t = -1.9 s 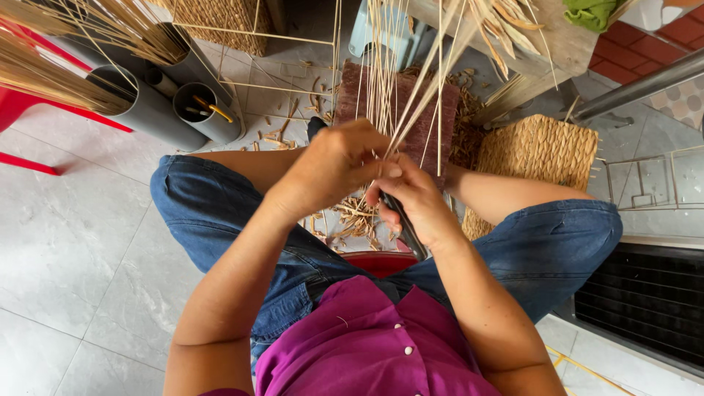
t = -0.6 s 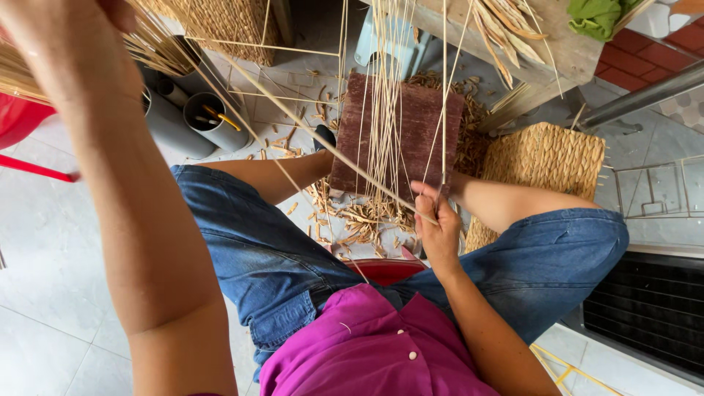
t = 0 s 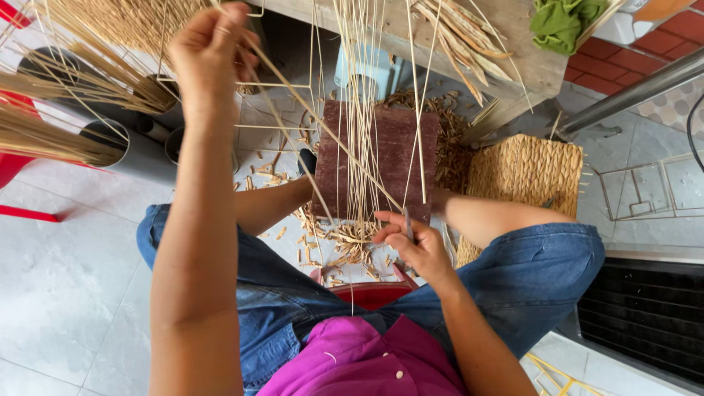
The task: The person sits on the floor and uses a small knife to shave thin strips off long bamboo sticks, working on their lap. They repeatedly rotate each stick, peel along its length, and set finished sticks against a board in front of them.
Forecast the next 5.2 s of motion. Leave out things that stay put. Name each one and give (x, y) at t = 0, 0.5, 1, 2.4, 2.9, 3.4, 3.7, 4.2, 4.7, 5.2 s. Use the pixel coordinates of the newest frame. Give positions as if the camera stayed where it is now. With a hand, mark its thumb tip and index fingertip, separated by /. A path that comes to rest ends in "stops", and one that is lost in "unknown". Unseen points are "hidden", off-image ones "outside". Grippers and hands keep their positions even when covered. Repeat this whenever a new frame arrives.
small knife with black handle: (407, 231) (439, 224) (440, 235) (438, 264) (424, 258) (422, 260) (419, 261) (420, 261) (417, 254) (426, 252)
long bamboo stick: (330, 134) (424, 128) (448, 113) (393, 186) (401, 206) (400, 209) (399, 210) (401, 210) (402, 214) (404, 208)
thin bamboo strip: (288, 137) (319, 93) (334, 150) hidden hidden hidden hidden hidden hidden hidden
left hand: (235, 10)/(243, 24) (334, 10)/(332, 1) outside (395, 199)/(402, 169) (401, 219)/(401, 189) (398, 221)/(402, 193) (393, 223)/(401, 194) (388, 221)/(402, 196) (380, 223)/(400, 197) (391, 229)/(394, 212)
right hand: (399, 234)/(388, 219) (416, 220)/(413, 226) (419, 223)/(418, 228) (449, 257)/(434, 193) (435, 240)/(417, 192) (432, 243)/(415, 196) (430, 245)/(413, 200) (430, 243)/(414, 204) (424, 235)/(413, 202) (429, 232)/(417, 197)

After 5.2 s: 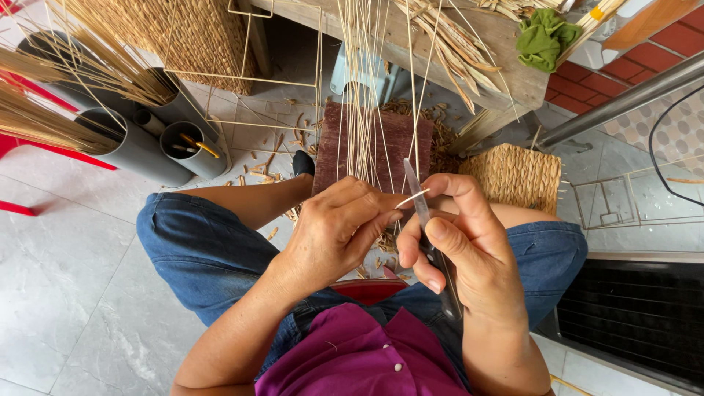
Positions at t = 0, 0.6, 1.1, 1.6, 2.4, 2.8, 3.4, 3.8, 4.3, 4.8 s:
small knife with black handle: (430, 240) (416, 258) (378, 276) (394, 246) (391, 258) (372, 300) (389, 269) (396, 263) (407, 253) (387, 248)
long bamboo stick: (409, 199) (398, 181) (350, 137) (398, 123) (389, 132) (327, 120) (343, 116) hidden hidden hidden
long bamboo stick: (425, 82) (425, 82) (425, 82) (425, 82) (425, 82) (425, 82) (425, 82) (425, 82) (465, 67) (519, 52)
left hand: (395, 220)/(400, 202) (399, 190)/(388, 180) (349, 24)/(331, 57) (373, 182)/(371, 184) (367, 195)/(365, 195) (324, 94)/(324, 102) (350, 130)/(350, 127) (394, 178)/(391, 161) (407, 188)/(405, 183) (388, 185)/(394, 179)
right hand: (434, 220)/(422, 189) (397, 212)/(380, 188) (350, 240)/(345, 233) (375, 206)/(367, 197) (370, 218)/(368, 218) (350, 271)/(346, 268) (389, 236)/(386, 232) (403, 228)/(395, 224) (411, 227)/(408, 220) (376, 237)/(372, 241)

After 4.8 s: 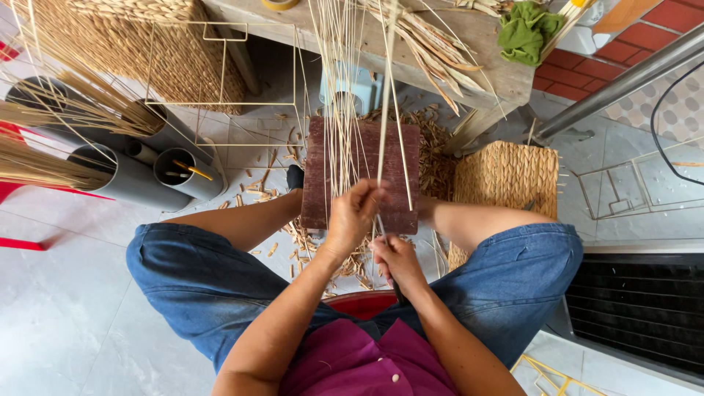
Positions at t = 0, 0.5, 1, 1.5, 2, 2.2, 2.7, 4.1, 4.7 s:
small knife with black handle: (388, 255) (377, 253) (378, 255) (413, 242) (437, 275) (438, 276) (436, 277) (431, 269) (432, 260)
long bamboo stick: (385, 105) (305, 91) (355, 177) (366, 228) (406, 255) (402, 255) (396, 257) (397, 259) (404, 246)
left hand: (381, 194)/(387, 187) (336, 181)/(343, 171) (364, 195)/(369, 178) (390, 211)/(397, 181) (412, 238)/(419, 212) (413, 240)/(420, 212) (411, 240)/(420, 216) (395, 243)/(418, 222) (397, 240)/(403, 229)
right hand: (377, 244)/(373, 249) (363, 249)/(355, 239) (364, 248)/(356, 250) (417, 221)/(396, 203) (453, 260)/(437, 208) (453, 261)/(439, 209) (451, 261)/(435, 214) (445, 246)/(427, 226) (441, 237)/(429, 214)

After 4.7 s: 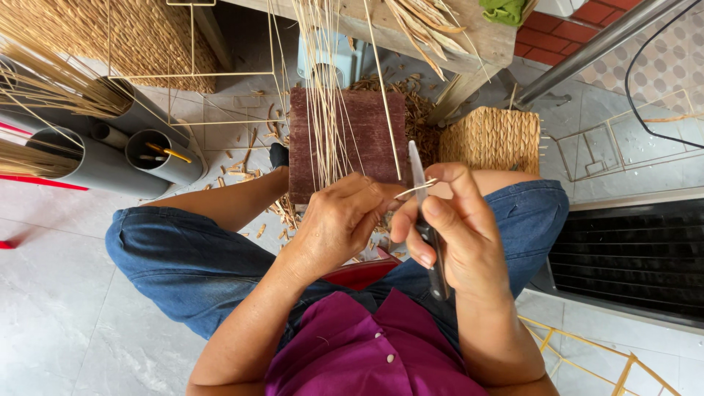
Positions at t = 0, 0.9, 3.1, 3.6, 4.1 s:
small knife with black handle: (426, 223) (382, 255) (404, 255) (421, 227) (407, 234)
long bamboo stick: (412, 190) (361, 151) (348, 155) (479, 114) (413, 124)
left hand: (389, 208)/(395, 195) (377, 108)/(358, 105) unknown
right hand: (434, 200)/(421, 178) (354, 216)/(352, 215) (391, 212)/(374, 217) (434, 198)/(416, 192) (411, 210)/(393, 207)

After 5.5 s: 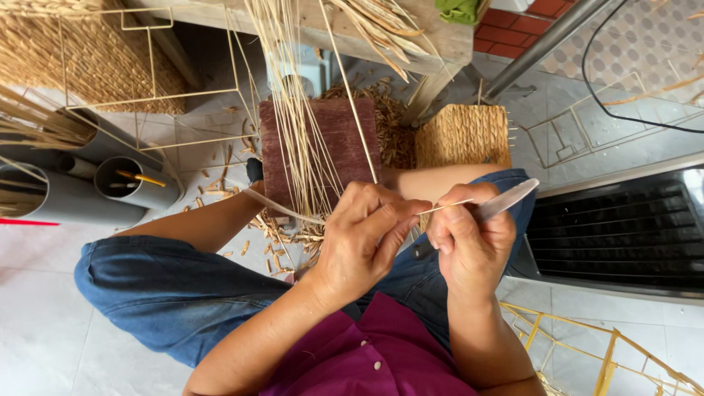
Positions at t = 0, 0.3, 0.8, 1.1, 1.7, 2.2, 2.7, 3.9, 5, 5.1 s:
small knife with black handle: (479, 213) (459, 226) (429, 255) (425, 255) (422, 259) (420, 263) stops
long bamboo stick: (431, 210) (428, 204) (412, 210) (410, 211) (409, 214) (406, 217) stops
left hand: (415, 221)/(421, 204) (419, 218)/(426, 194) (406, 223)/(411, 199) (404, 225)/(409, 202) (403, 224)/(406, 203) (396, 222)/(403, 201) (396, 218)/(401, 200) (398, 220)/(400, 202) (396, 224)/(399, 208) (397, 223)/(398, 208)
right hand: (451, 208)/(448, 201) (478, 218)/(448, 178) (446, 237)/(429, 189) (442, 238)/(426, 195) (439, 242)/(423, 198) (437, 248)/(416, 203) (436, 246)/(417, 199) (432, 244)/(415, 200) stops

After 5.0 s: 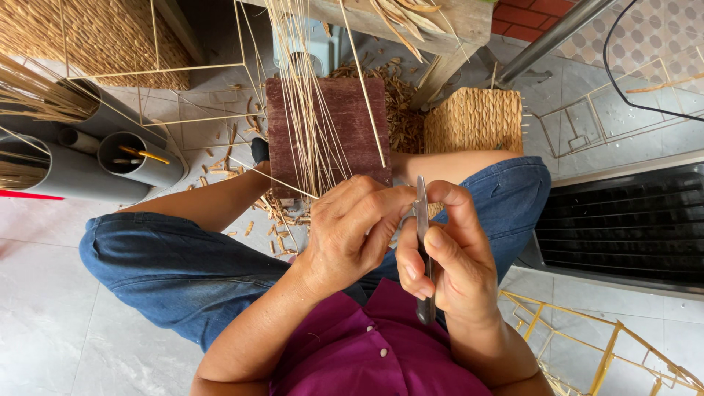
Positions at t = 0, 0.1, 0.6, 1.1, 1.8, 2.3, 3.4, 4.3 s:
small knife with black handle: (424, 251) (426, 252) (423, 251) (422, 250) (417, 241) (421, 238) (374, 263) (382, 205)
long bamboo stick: (412, 202) (413, 202) (411, 200) (410, 199) (406, 193) (404, 193) (404, 191) (439, 93)
left hand: (404, 209)/(409, 193) (406, 208)/(408, 192) (405, 208)/(406, 188) (402, 206)/(407, 185) (400, 200)/(402, 185) (396, 200)/(396, 192) (394, 184)/(382, 178) (365, 130)/(364, 121)
right hand: (438, 232)/(423, 191) (441, 233)/(423, 189) (438, 233)/(420, 188) (436, 232)/(419, 187) (429, 222)/(417, 180) (433, 218)/(417, 179) (357, 198)/(349, 178) (371, 151)/(359, 138)

